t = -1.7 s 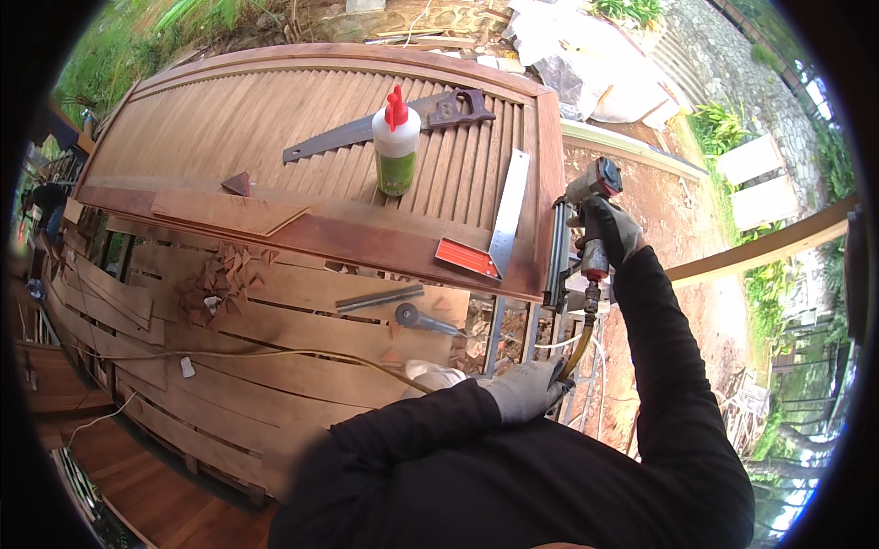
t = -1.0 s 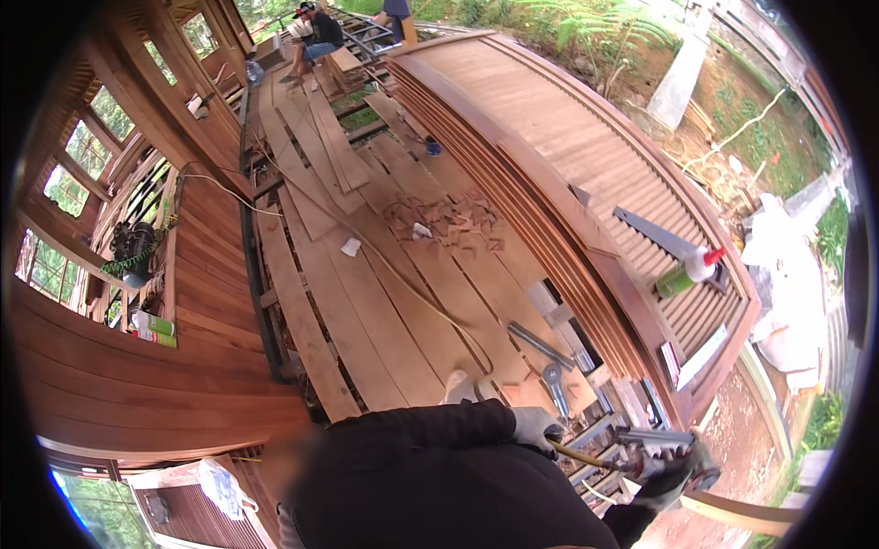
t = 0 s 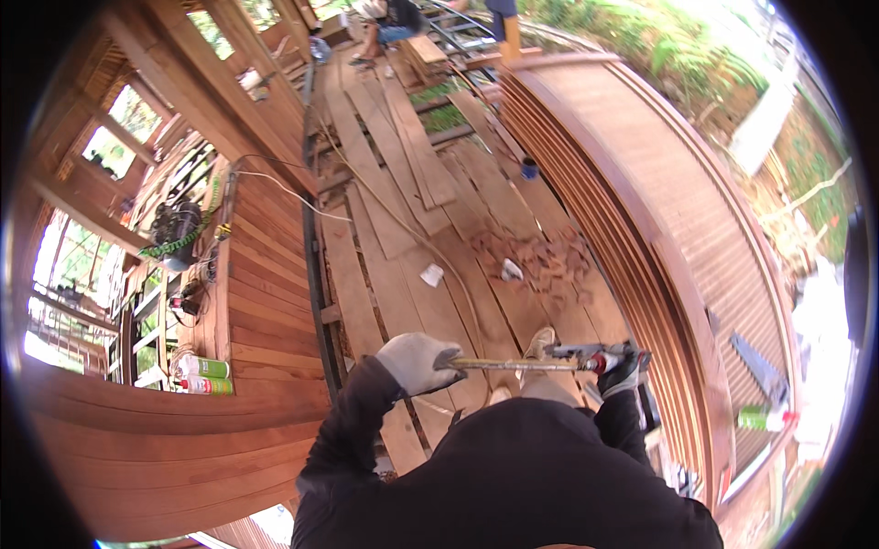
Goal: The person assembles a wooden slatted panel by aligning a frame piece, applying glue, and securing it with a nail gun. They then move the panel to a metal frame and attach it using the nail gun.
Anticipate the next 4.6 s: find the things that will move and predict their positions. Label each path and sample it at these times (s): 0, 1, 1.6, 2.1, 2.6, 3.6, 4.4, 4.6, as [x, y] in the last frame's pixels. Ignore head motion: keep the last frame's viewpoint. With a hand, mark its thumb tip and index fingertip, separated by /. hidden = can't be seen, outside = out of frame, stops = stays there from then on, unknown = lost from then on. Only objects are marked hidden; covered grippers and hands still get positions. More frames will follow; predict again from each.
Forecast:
pneumatic nail gun: [604, 360] [504, 193] [489, 172] [496, 174] [504, 192] hidden hidden hidden
yellow air hose: [488, 364] [495, 206] [455, 181] [455, 202] hidden hidden hidden hidden
left hand: [462, 376]/[451, 363] [495, 161]/[488, 162] [461, 154]/[454, 153] [468, 207]/[465, 207] [487, 223]/[484, 220] [692, 430]/[702, 434] [692, 447]/[720, 438] [690, 446]/[719, 437]
right hand: [631, 344]/[620, 347] [585, 301]/[579, 305] [567, 263]/[561, 275] [523, 340]/[510, 347] [559, 397]/[549, 399] [538, 467]/[533, 464] [571, 521]/[566, 518] [586, 519]/[577, 518]

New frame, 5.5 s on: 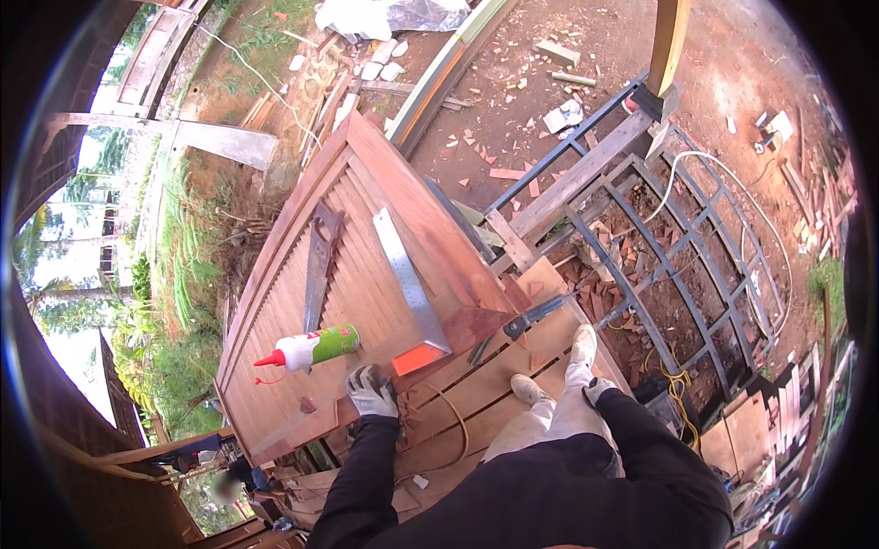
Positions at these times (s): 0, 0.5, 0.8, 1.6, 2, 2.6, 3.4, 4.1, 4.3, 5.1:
angle grinder: [533, 317] [533, 317] [532, 315] [563, 350] [587, 364] [623, 378] [659, 374] [500, 126] [465, 113] [421, 105]
left hand: [385, 380]/[373, 366] [352, 399]/[326, 384] [360, 379]/[332, 371] [375, 373]/[366, 363] [461, 421]/[453, 389] [585, 421]/[604, 390] [590, 432]/[591, 367] [445, 373]/[417, 341] [439, 373]/[419, 350] [446, 373]/[427, 354]
right hand: [583, 387]/[592, 385] [553, 344]/[552, 335] [527, 321]/[526, 313] [563, 380]/[572, 360] [570, 411]/[564, 362] [645, 397]/[619, 355] [680, 331]/[666, 309] [483, 141]/[494, 122] [446, 120]/[457, 107] [410, 118]/[422, 110]

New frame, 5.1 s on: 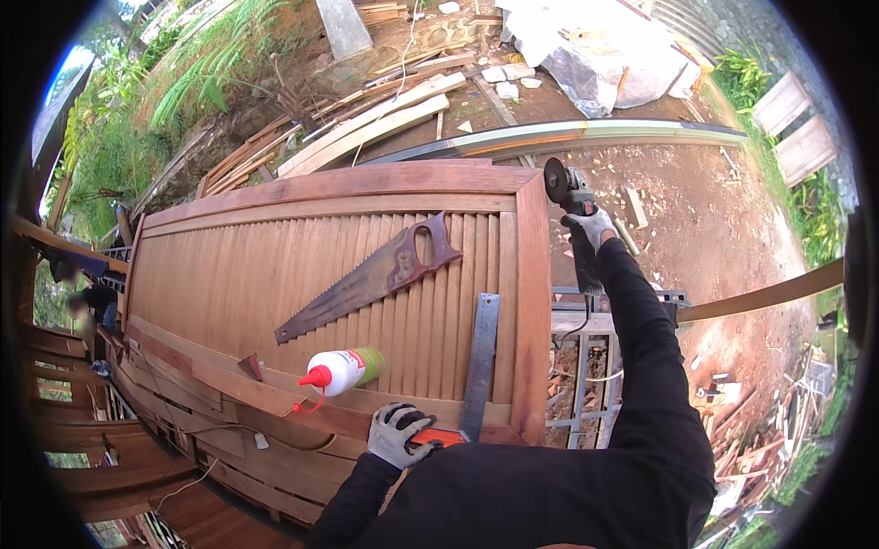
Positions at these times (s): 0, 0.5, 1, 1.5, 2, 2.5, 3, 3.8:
angle grinder: [578, 217] [581, 214] [579, 210] [580, 210] [607, 282] [605, 392] [614, 436] [545, 487]
left hand: [434, 445]/[430, 422] [436, 444]/[432, 421] [437, 444]/[432, 420] [438, 443]/[434, 420] [418, 436]/[416, 416] [428, 416]/[435, 401] [571, 486]/[574, 441] [494, 519]/[495, 480]
right hand: [563, 218]/[572, 217] [565, 217]/[574, 215] [563, 213]/[573, 211] [568, 213]/[576, 208] [600, 273]/[603, 273] [617, 387]/[606, 385] [638, 439]/[615, 418] [530, 479]/[527, 474]

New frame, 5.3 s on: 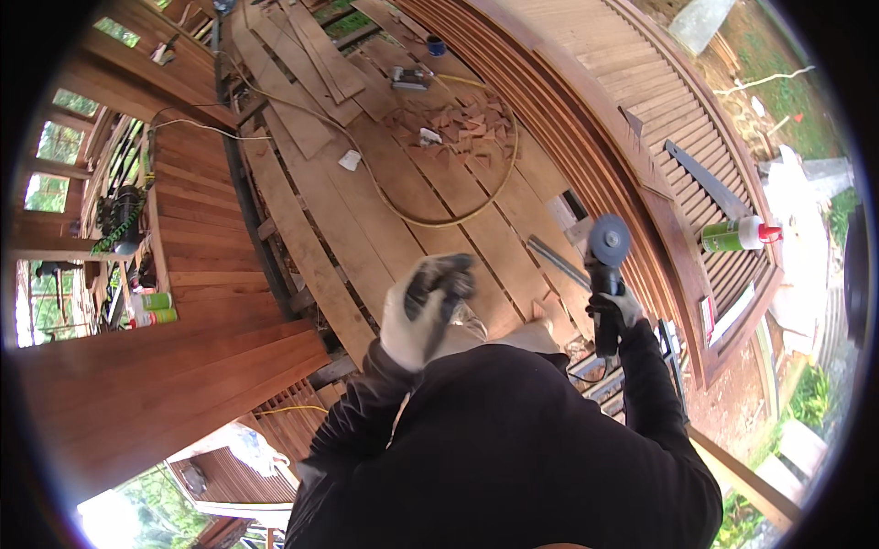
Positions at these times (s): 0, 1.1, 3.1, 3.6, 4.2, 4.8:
angle grinder: [606, 277] [527, 244] [541, 213] hidden hidden hidden
left hand: [450, 287]/[463, 265] [469, 348]/[457, 343] [397, 340]/[394, 339] [403, 337]/[405, 344] [300, 241]/[307, 246] [274, 145]/[283, 148]
right hand: [595, 296]/[597, 286] [519, 253]/[526, 253] [509, 172]/[506, 151] [401, 201]/[402, 194] [486, 163]/[498, 170] [390, 30]/[398, 29]

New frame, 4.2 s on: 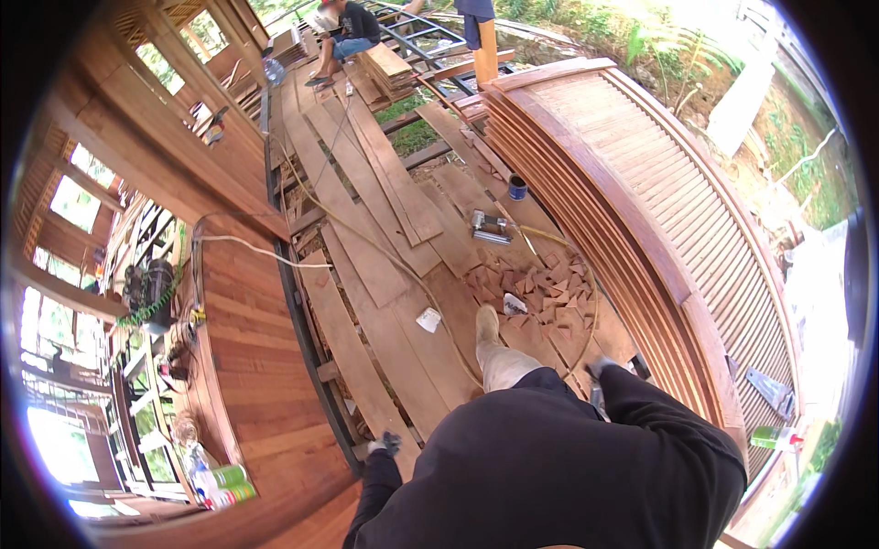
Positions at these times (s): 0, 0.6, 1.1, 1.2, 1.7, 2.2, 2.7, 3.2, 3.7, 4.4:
left hand: [394, 426]/[400, 430] [356, 313]/[366, 315] [385, 267]/[385, 279] [374, 255]/[375, 266] [359, 169]/[364, 174] [401, 151]/[397, 158] [471, 110]/[472, 113] [532, 80]/[543, 81] [533, 102]/[541, 105] [537, 102]/[544, 105]
right hand: [590, 367]/[598, 371] [501, 201]/[507, 198] [527, 91]/[546, 83] [534, 93]/[558, 88] [526, 94]/[552, 92] [519, 101]/[547, 93] [541, 101]/[557, 103] [486, 119]/[500, 125] [480, 107]/[501, 117] [511, 116]/[524, 116]

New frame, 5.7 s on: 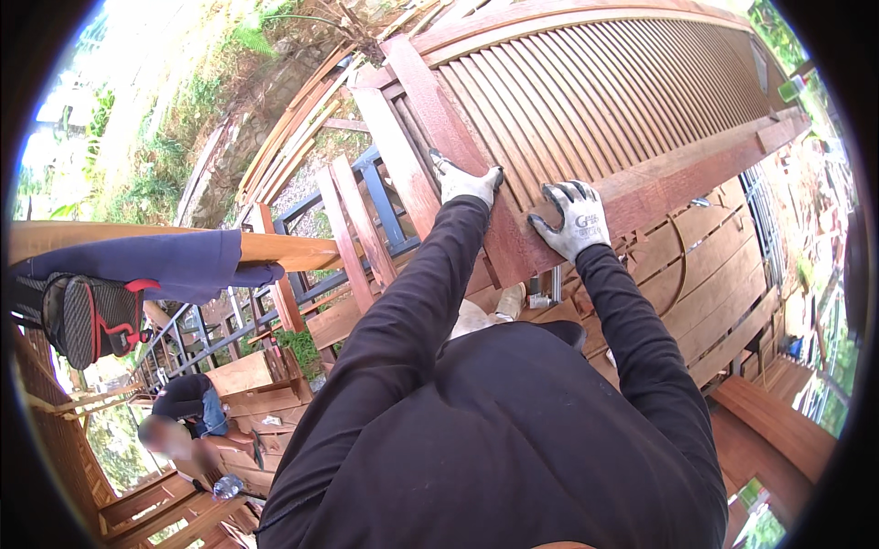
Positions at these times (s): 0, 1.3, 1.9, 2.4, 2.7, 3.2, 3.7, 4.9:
right hand: [537, 220]/[547, 187] [537, 212]/[550, 184] [544, 209]/[554, 185] [543, 209]/[554, 185] [543, 209]/[554, 184] [544, 211]/[554, 188] [552, 206]/[558, 184] [533, 248]/[534, 221]

